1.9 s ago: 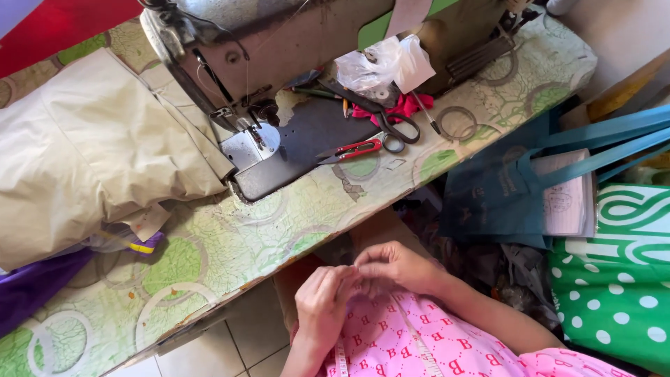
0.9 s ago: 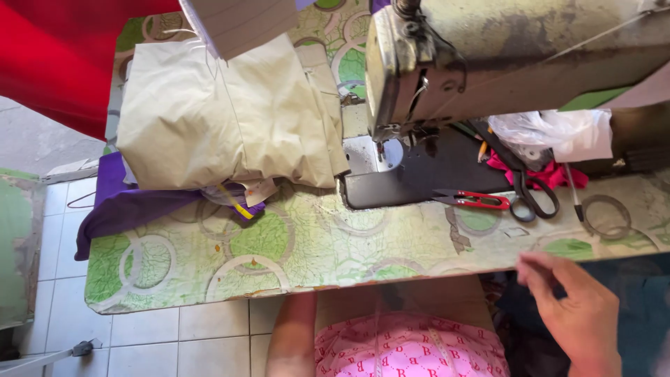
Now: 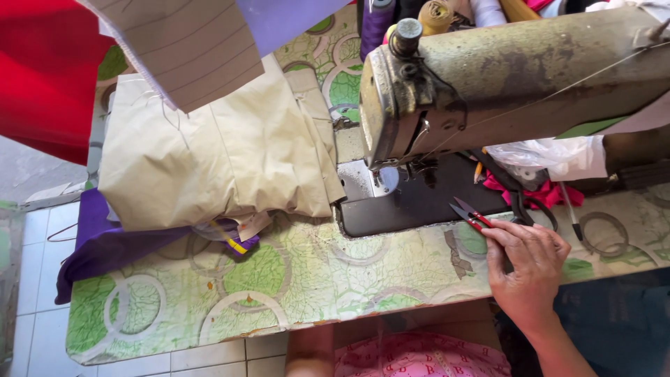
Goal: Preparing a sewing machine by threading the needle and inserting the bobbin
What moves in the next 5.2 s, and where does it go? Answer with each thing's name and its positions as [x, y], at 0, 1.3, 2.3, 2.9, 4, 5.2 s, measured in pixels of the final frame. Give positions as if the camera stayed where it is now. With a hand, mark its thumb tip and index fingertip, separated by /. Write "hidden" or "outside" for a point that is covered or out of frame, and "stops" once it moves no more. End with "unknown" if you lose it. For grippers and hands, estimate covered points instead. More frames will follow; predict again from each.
red thread snips: [478, 220] [483, 233] [465, 299] [489, 255] [504, 260] [504, 260]
dark metal bobbin case: hidden [338, 327] [436, 306] [425, 300] [440, 240] hidden
white plastic bag of bobbins: [532, 155] [532, 155] [532, 155] [532, 155] [532, 155] [551, 158]
left hand: [323, 309]/[326, 298] [353, 350]/[357, 339] [439, 316]/[446, 277] [432, 309]/[439, 283] [468, 265]/[463, 237] [522, 178]/[522, 181]
right hand: [488, 235]/[485, 232] [490, 251]/[489, 237] [459, 305]/[460, 293] [476, 261]/[468, 251] [613, 253]/[611, 231] [552, 167]/[536, 158]

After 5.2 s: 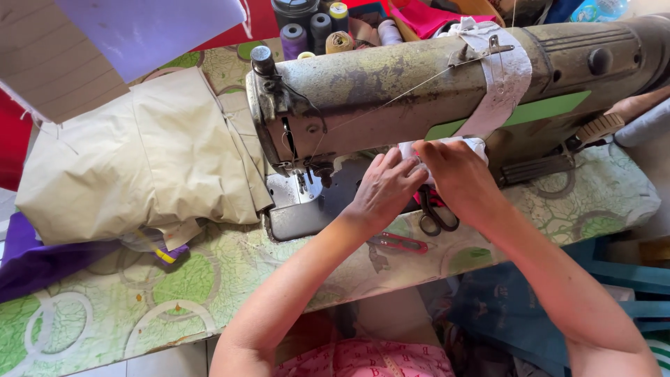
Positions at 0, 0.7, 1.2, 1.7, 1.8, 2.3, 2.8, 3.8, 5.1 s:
bobbin with cream thread: hidden hidden hidden hidden hidden hidden [434, 178] [426, 183] [287, 311]
white plastic bag of bobbins: [440, 155] [427, 161] [435, 158] [434, 160] [434, 159] [437, 160] [439, 161] [441, 153] [441, 153]
left hand: [417, 173]/[417, 175] [413, 181]/[417, 179] [420, 185]/[423, 183] [418, 195]/[420, 193] [417, 194]/[421, 193] [418, 199]/[422, 198] [416, 200]/[419, 198] [423, 190]/[426, 176] [284, 320]/[286, 304]
right hand: [436, 161]/[423, 154] [437, 170]/[443, 171] [446, 189]/[440, 177] [442, 180]/[445, 179] [440, 182]/[442, 178] [432, 189]/[435, 171] [434, 191]/[437, 174] [434, 188]/[433, 172] [449, 198]/[443, 197]

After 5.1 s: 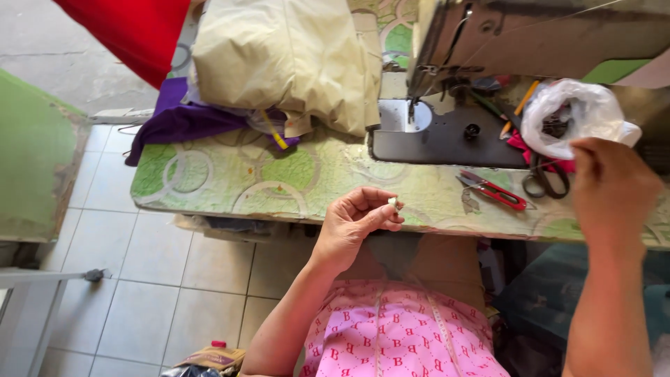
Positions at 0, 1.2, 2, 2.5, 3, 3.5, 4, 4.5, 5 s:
bobbin with cream thread: [395, 203] [407, 271] [402, 270] [390, 261] [377, 251] [361, 238] [279, 53] [280, 51] [286, 69]
left hand: [391, 209]/[393, 199] [409, 285]/[407, 265] [404, 281]/[403, 263] [422, 271]/[419, 257] [396, 270]/[397, 259] [361, 252]/[361, 237] [288, 64]/[278, 53] [287, 62]/[279, 51] [291, 84]/[301, 67]
right hand: [580, 152]/[575, 149] [457, 272]/[450, 282] [446, 275]/[439, 275] [424, 280]/[423, 259] [457, 268]/[450, 249] [462, 246]/[453, 247] [455, 167]/[446, 166] [428, 172]/[422, 161] [363, 122]/[341, 97]

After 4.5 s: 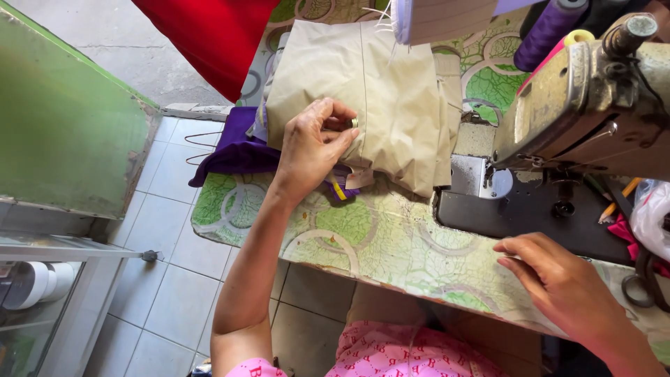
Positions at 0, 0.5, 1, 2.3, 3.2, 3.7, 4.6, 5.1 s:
bobbin with cream thread: [354, 123] [355, 137] [349, 150] [431, 232] [439, 230] stops
left hand: [359, 131]/[352, 122] [358, 147]/[372, 133] [347, 150]/[362, 140] [445, 235]/[444, 230] [543, 210]/[542, 207] [451, 296]/[438, 294] [494, 256]/[488, 254] [421, 245]/[420, 255]
right hand: [502, 265]/[496, 250] [431, 193]/[410, 165] [426, 199]/[407, 178] [568, 274]/[554, 248] [606, 293]/[586, 271] [515, 235]/[504, 212] unknown

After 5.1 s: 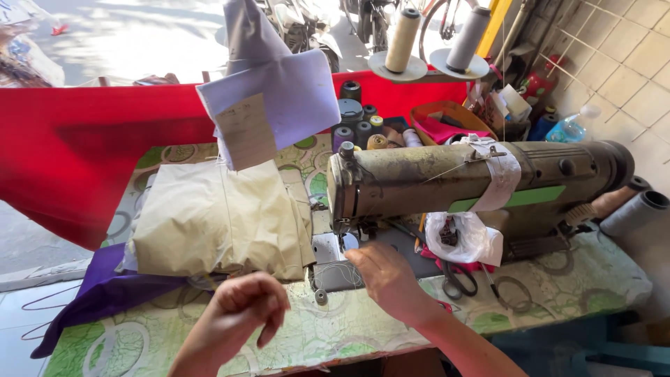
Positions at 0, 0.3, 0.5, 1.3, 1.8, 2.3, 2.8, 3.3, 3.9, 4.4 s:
left hand: [284, 299]/[287, 308] [313, 271]/[320, 266] [344, 277]/[351, 273] [262, 261]/[255, 261] [267, 266]/[259, 262] [267, 265]/[258, 262] [269, 256]/[264, 256] [298, 272]/[292, 253] [274, 260]/[264, 262] [272, 265]/[262, 265]
right hand: [360, 259]/[345, 257] [334, 314]/[320, 325] [326, 338]/[311, 341] [323, 265]/[303, 255] [320, 265]/[301, 253] [320, 264]/[303, 252] [308, 265]/[303, 258] stops

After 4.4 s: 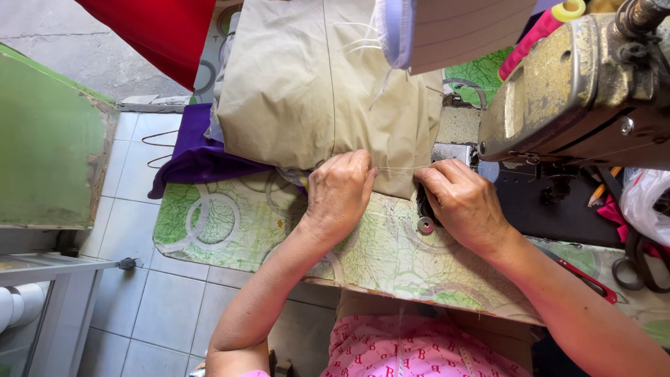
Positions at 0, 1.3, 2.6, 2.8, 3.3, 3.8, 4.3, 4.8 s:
bobbin with cream thread: [425, 225] [454, 262] [491, 345] [478, 342] hidden hidden hidden hidden
left hand: [374, 175]/[363, 175] [456, 283]/[459, 259] [501, 372]/[500, 347] [487, 362]/[487, 341] [394, 300]/[381, 280] [421, 316]/[410, 294] [454, 329]/[445, 305] [473, 338]/[471, 316]
right hand: [424, 180]/[419, 177] [436, 298]/[435, 220] [496, 362]/[489, 354] [517, 339]/[511, 337] [653, 364]/[661, 363] [591, 336]/[586, 329] [523, 329]/[518, 315] [466, 344]/[464, 332]

